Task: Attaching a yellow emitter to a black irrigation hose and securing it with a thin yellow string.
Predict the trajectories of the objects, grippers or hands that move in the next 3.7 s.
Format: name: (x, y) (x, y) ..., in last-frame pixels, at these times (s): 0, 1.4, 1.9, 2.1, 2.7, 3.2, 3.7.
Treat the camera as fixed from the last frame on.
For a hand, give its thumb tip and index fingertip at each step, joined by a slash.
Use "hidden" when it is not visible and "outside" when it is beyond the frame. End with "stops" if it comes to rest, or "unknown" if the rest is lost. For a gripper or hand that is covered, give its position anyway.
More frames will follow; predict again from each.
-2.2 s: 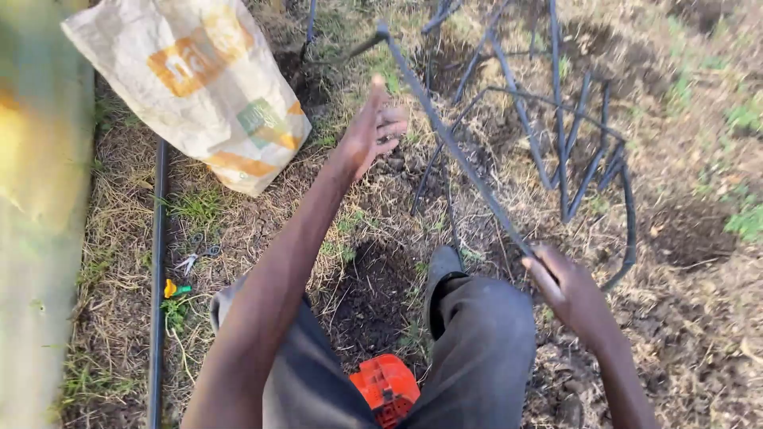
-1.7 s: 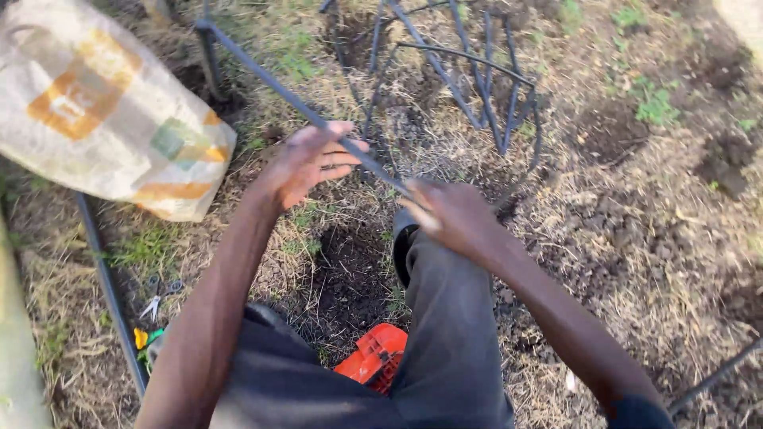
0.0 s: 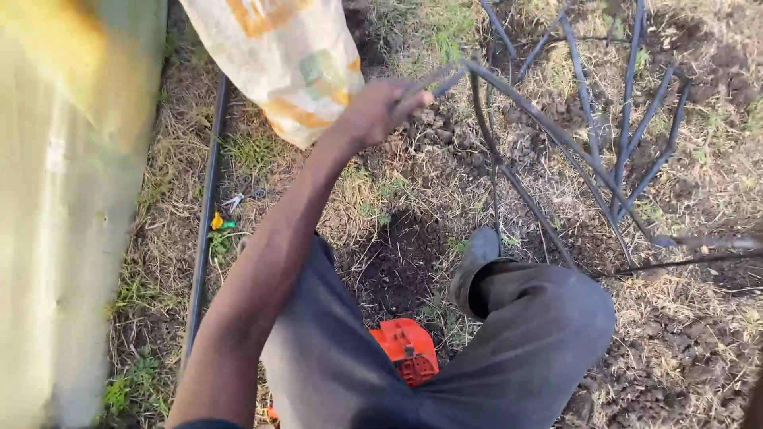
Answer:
thin black drip hose: (451, 81) (451, 101) (430, 192) (393, 230) (404, 189) (396, 150) (410, 103)
left hand: (426, 93)/(421, 107) (339, 88)/(330, 106) (365, 181)/(348, 194) (375, 196)/(349, 214) (406, 198)/(382, 221) (383, 152)/(376, 177) (335, 87)/(341, 115)

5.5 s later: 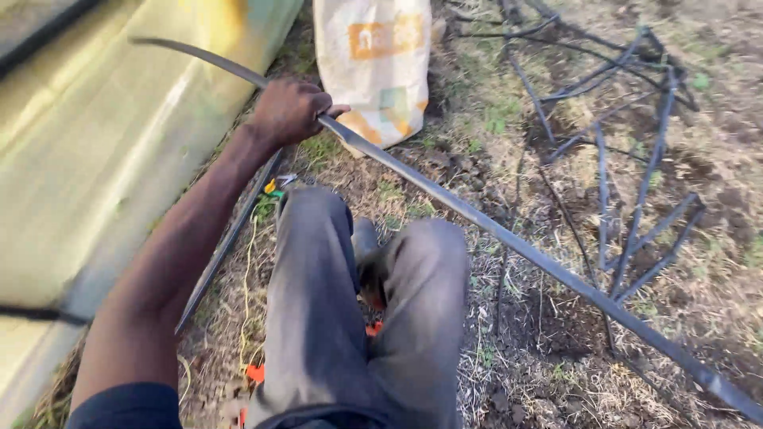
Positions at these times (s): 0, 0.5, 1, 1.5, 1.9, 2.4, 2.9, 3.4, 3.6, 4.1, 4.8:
thin black drip hose: (453, 203) (439, 212) (397, 189) (393, 251) (336, 229) (306, 203) (302, 194) (301, 195) (305, 200) (302, 195) (304, 201)
left hand: (335, 115)/(319, 117) (382, 166)/(365, 155) (371, 185)/(361, 175) (313, 214)/(310, 215) (323, 230)/(323, 232) (294, 198)/(298, 196) (292, 192)/(294, 188) (291, 193)/(293, 189) (292, 192)/(293, 188) (283, 185)/(287, 186) (271, 173)/(265, 167)

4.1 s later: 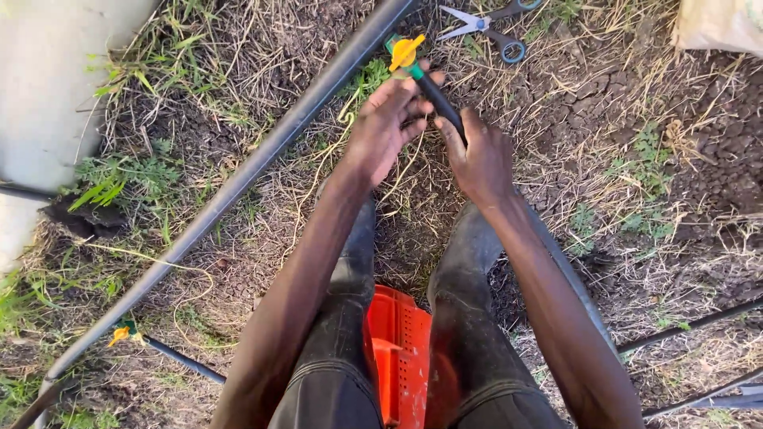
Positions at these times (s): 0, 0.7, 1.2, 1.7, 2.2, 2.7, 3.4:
thin black drip hose: (444, 105) (441, 103) (439, 104) (429, 90) (433, 92) (448, 127) (448, 183)
left hand: (412, 86)/(424, 65) (397, 26)/outside (394, 46)/(393, 3) (396, 55)/(380, 11) (393, 64)/(393, 23) (389, 66)/(383, 24) (439, 165)/(461, 151)
right hand: (442, 125)/(457, 117) (441, 128)/(449, 116) (432, 118)/(431, 103) (429, 100)/(434, 86) (428, 105)/(426, 98) (438, 137)/(439, 142) (436, 187)/(433, 168)

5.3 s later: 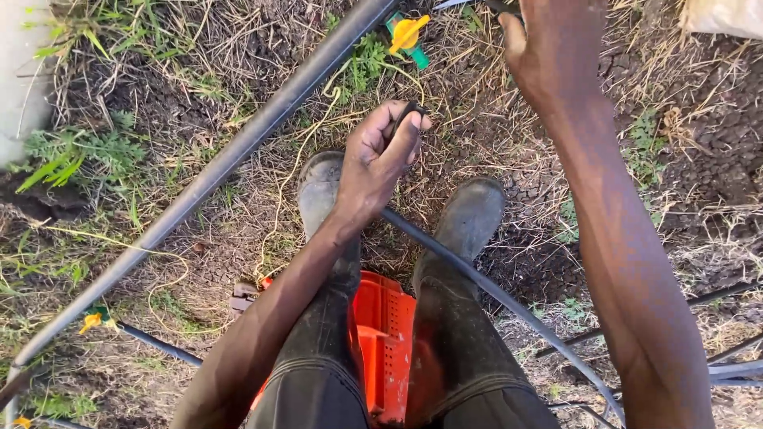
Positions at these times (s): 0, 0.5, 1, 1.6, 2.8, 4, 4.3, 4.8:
thin black drip hose: (459, 265) (455, 261) (458, 261) (446, 252) (451, 255) (462, 263) stops
scissors with black and blue handles: hidden (495, 8) (503, 26) (448, 173) (431, 155) (466, 196) (463, 192) (458, 193)
left hand: (412, 118)/(427, 126) (421, 126)/(435, 136) (427, 138)/(440, 148) (438, 143)/(443, 152) (423, 125)/(429, 144) (441, 172)/(444, 179) (447, 179)/(448, 180) (443, 184)/(443, 187)

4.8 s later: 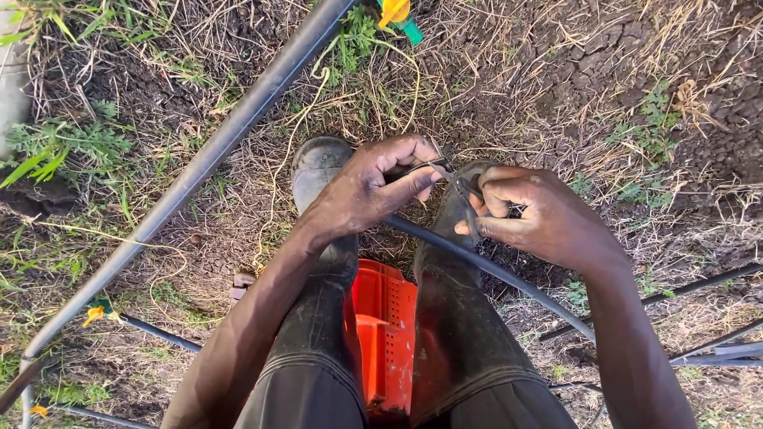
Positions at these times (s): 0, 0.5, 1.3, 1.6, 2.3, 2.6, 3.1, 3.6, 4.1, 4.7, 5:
thin black drip hose: (459, 251) (460, 250) (458, 249) (456, 249) (455, 251) (454, 250) (457, 253) (454, 252) (456, 252) (430, 237) (428, 235)
scissors with black and blue handles: (455, 181) (457, 183) (454, 185) (452, 186) (450, 189) (449, 190) (451, 186) (447, 194) (444, 199) stops
left hand: (438, 172)/(439, 175) (442, 173)/(447, 175) (438, 177)/(439, 179) (437, 183)/(437, 185) (431, 190)/(441, 188) (431, 190)/(438, 191) (428, 182)/(450, 181) (429, 187)/(439, 199) (428, 188)/(428, 206) (432, 191)/(429, 209) (427, 193)/(423, 213)
right hand: (486, 229)/(509, 229) (478, 226)/(514, 230) (469, 233)/(513, 234) (461, 232)/(506, 235) (463, 235)/(502, 239) (456, 239)/(501, 242) (454, 234)/(499, 240) (457, 236)/(502, 244) (450, 243)/(498, 249) (436, 252)/(471, 240) (451, 244)/(487, 241)

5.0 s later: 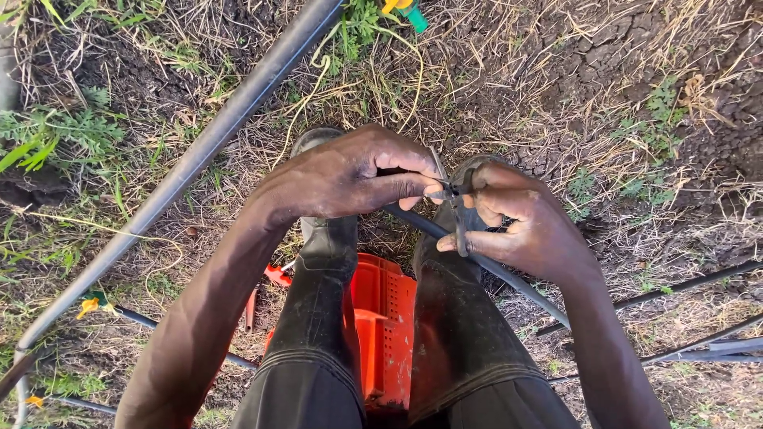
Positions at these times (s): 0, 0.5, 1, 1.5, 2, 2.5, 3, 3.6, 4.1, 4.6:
thin black drip hose: (432, 229) (426, 230) (426, 228) (428, 230) (452, 243) (472, 240) (487, 243) (414, 127) (437, 126) (422, 136)
scissors with black and blue handles: (451, 193) (449, 192) (450, 191) (446, 195) (506, 145) (548, 61) hidden hidden outside outside
left hand: (431, 185)/(426, 206) (434, 186)/(439, 199) (431, 190)/(438, 198) (432, 190)/(430, 213) (428, 182)/(441, 196) (426, 156)/(464, 156) (438, 145)/(472, 169) (400, 61)/(431, 64) (394, 56)/(410, 54) (361, 51)/(368, 51)
right hand: (453, 237)/(492, 235) (453, 237)/(457, 214) (451, 238)/(460, 220) (442, 245)/(488, 240) (469, 203)/(515, 201) (519, 106)/(563, 110) outside (410, 162)/(397, 153) (434, 166)/(440, 164) (435, 177)/(436, 171)

